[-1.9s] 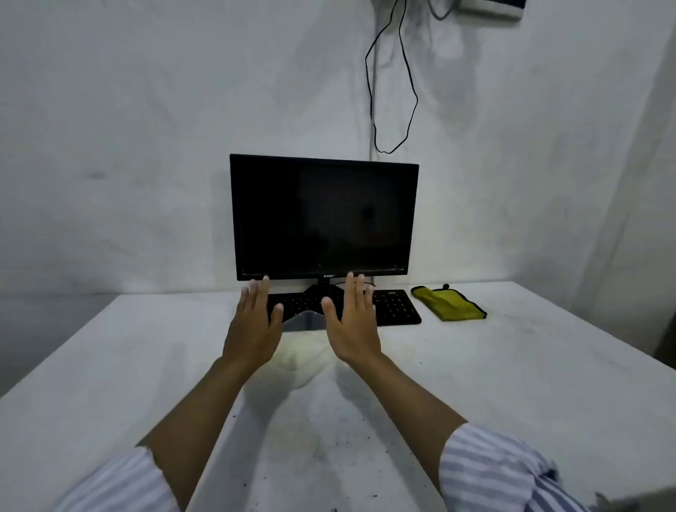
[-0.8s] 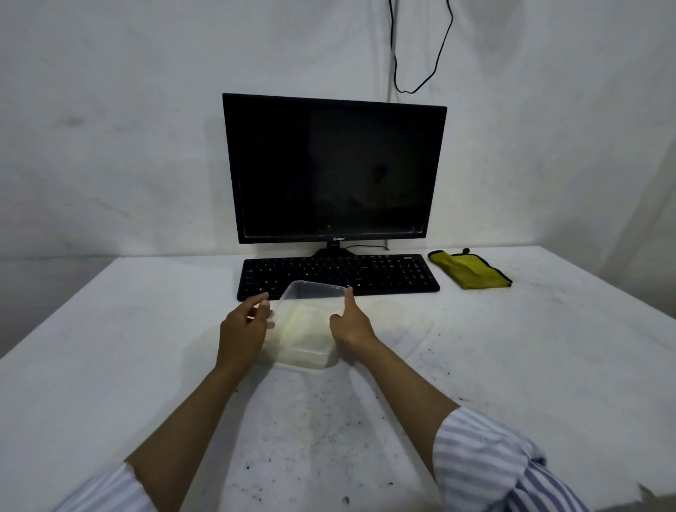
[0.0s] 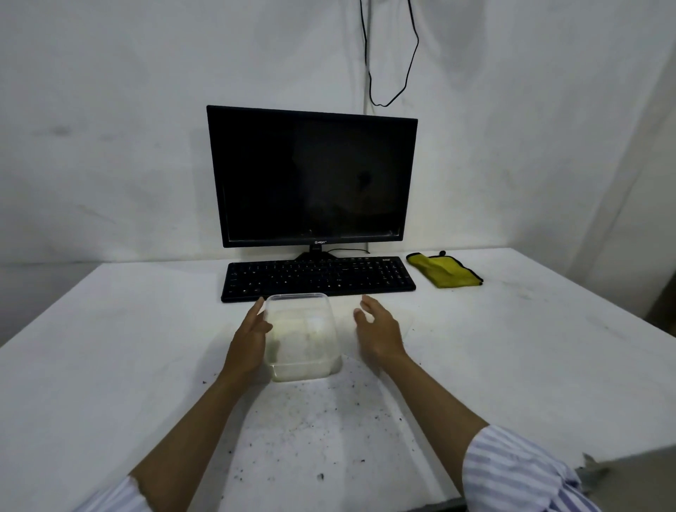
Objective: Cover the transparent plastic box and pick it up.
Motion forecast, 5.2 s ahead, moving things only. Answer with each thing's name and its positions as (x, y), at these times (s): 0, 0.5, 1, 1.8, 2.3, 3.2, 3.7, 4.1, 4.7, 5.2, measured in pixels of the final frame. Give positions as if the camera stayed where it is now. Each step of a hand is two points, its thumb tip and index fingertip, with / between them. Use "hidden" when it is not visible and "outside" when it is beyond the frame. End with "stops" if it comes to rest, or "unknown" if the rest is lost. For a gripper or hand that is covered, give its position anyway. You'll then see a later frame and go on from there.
transparent plastic box: (301, 338) (303, 338) (304, 339) (304, 342) (304, 342) (304, 342) (301, 342) (303, 341) (302, 341) (306, 312)
transparent plastic lid: (368, 340) (368, 340) (375, 319) (337, 254) (314, 284) (301, 320) (300, 328) (303, 328) (302, 331) (306, 305)
left hand: (265, 322)/(265, 295) (266, 324)/(265, 303) (269, 322)/(264, 300) (273, 268)/(288, 271) (283, 286)/(283, 275) (272, 308)/(271, 303) (273, 320)/(274, 311) (274, 321)/(277, 315) (273, 329)/(285, 314) (278, 297)/(288, 289)
right hand: (362, 312)/(368, 298) (398, 328)/(411, 330) (398, 319)/(405, 309) (366, 271)/(361, 264) (354, 277)/(346, 257) (332, 301)/(335, 285) (337, 320)/(322, 323) (337, 323)/(323, 324) (337, 325)/(317, 315) (332, 287)/(321, 269)

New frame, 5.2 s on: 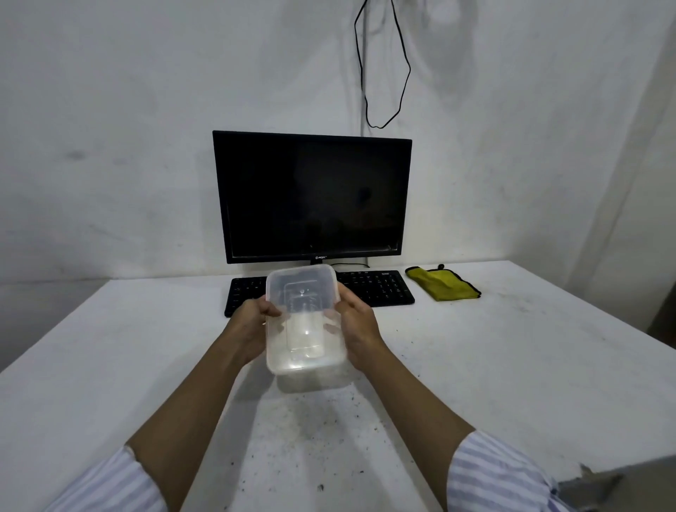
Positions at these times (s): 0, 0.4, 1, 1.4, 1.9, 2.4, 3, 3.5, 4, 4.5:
transparent plastic box: (305, 325) (304, 312) (313, 316) (313, 318) (316, 323) (316, 325) (316, 305) (317, 301) (325, 308) (319, 305)
transparent plastic lid: (305, 319) (305, 307) (313, 312) (314, 315) (316, 321) (316, 321) (316, 299) (317, 295) (325, 303) (319, 300)
left hand: (279, 311)/(288, 304) (298, 273)/(299, 287) (299, 268)/(304, 279) (274, 247)/(300, 267) (284, 251)/(301, 272) (296, 252)/(302, 266) (313, 272)/(308, 271) (315, 266)/(310, 267) (319, 278)/(315, 273) (313, 273)/(312, 275)
right hand: (331, 301)/(320, 284) (324, 273)/(319, 278) (326, 270)/(322, 283) (348, 248)/(324, 281) (337, 252)/(325, 278) (347, 253)/(324, 277) (350, 249)/(327, 270) (340, 255)/(326, 279) (361, 235)/(337, 261) (360, 241)/(333, 261)

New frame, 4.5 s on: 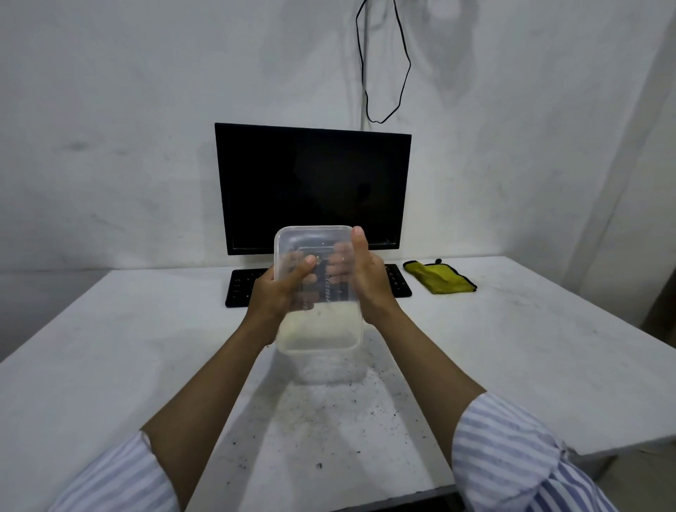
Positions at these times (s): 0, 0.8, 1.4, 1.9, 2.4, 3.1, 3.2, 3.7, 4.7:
transparent plastic box: (318, 292) (318, 299) (315, 278) (313, 255) (329, 253) (320, 260) (318, 261) (322, 275) (324, 304)
transparent plastic lid: (318, 288) (318, 295) (315, 274) (313, 250) (329, 248) (320, 255) (318, 255) (322, 271) (324, 302)
left hand: (312, 262)/(311, 264) (313, 269)/(309, 268) (299, 250)/(306, 260) (290, 249)/(303, 267) (345, 302)/(332, 270) (309, 248)/(313, 259) (307, 247)/(313, 259) (306, 242)/(315, 255) (299, 231)/(314, 250)
right hand: (358, 231)/(332, 251) (350, 235)/(331, 258) (337, 258)/(328, 280) (338, 253)/(329, 264) (360, 250)/(345, 269) (345, 259)/(333, 275) (343, 257)/(334, 269) (336, 254)/(329, 276) (344, 235)/(335, 244)

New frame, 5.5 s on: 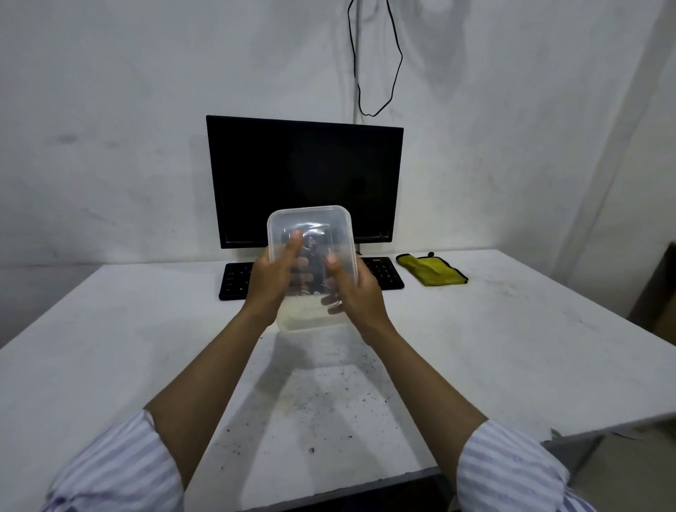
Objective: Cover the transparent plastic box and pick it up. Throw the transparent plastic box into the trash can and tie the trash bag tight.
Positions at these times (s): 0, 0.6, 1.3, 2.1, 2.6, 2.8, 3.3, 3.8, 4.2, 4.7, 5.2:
transparent plastic box: (313, 270) (344, 269) (447, 289) (660, 388) outside outside outside outside outside stops
transparent plastic lid: (313, 267) (344, 264) (447, 285) (661, 385) outside outside outside outside outside stops
left hand: (299, 236)/(305, 246) (355, 306)/(332, 263) (425, 288)/(435, 290) (628, 387)/(624, 361) outside outside outside outside outside outside outside
right hand: (333, 258)/(332, 262) (361, 254)/(356, 270) (493, 281)/(487, 275) outside outside outside outside outside outside outside outside

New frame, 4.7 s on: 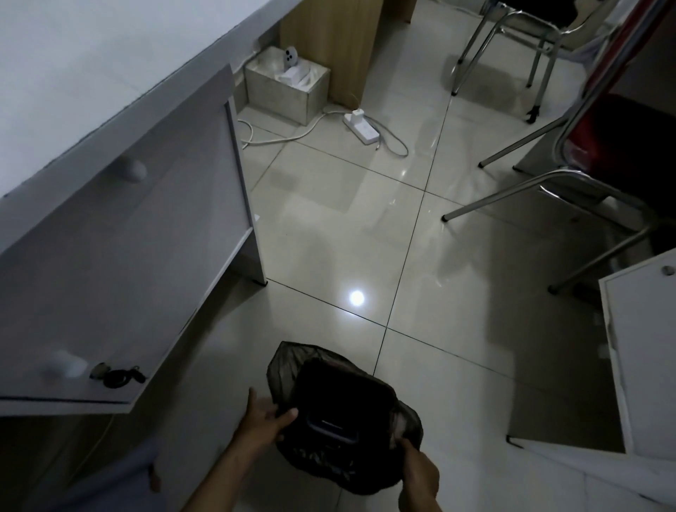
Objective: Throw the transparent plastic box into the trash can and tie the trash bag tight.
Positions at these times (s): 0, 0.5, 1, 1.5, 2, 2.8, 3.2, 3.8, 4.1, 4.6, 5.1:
black trash bag: (342, 419) (346, 427) (341, 422) (344, 426) (344, 437) (352, 449) (354, 441) (356, 448) (375, 459) (356, 479) (362, 484)
left hand: (296, 414)/(252, 391) (297, 402)/(291, 398) (304, 405)/(295, 381) (290, 392)/(278, 383) (285, 390)/(287, 396) (245, 377)/(264, 379) (262, 414)/(271, 395) (270, 362)/(283, 360) (297, 362)/(303, 377) (333, 364)/(324, 364) (344, 369)/(348, 363)
right hand: (397, 440)/(394, 452) (394, 439)/(391, 440) (397, 449)/(396, 436) (400, 428)/(399, 421) (415, 440)/(412, 429) (449, 448)/(439, 447) (429, 424)/(422, 411) (437, 419)/(426, 409) (447, 389)/(430, 374) (375, 359)/(359, 377) (346, 375)/(337, 355)

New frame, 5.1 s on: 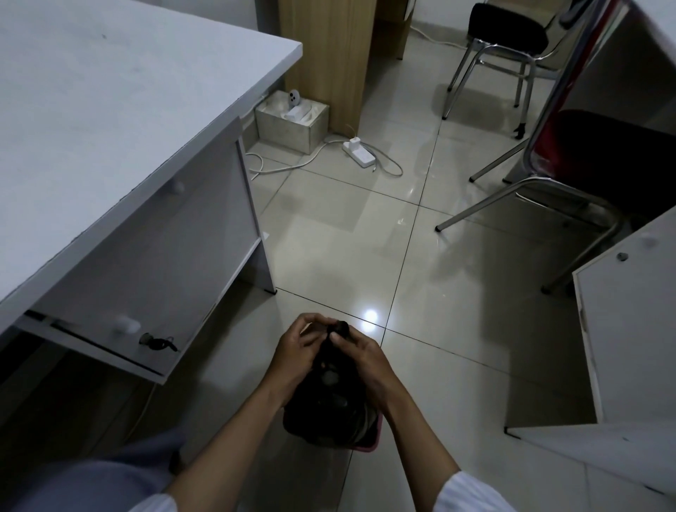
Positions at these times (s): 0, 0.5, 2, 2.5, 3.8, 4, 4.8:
black trash bag: (331, 393) (331, 393) (329, 391) (328, 331) (332, 402) (326, 402) (322, 402)
left hand: (328, 334)/(332, 329) (343, 342)/(335, 336) (317, 335)/(312, 338) (270, 292)/(273, 295) (298, 344)/(300, 349) (304, 369)/(303, 366) (294, 395)/(292, 389)
right hand: (330, 339)/(324, 326) (335, 323)/(326, 316) (332, 345)/(325, 342) (376, 298)/(378, 304) (373, 368)/(380, 364) (352, 373)/(371, 365) (344, 398)/(336, 395)

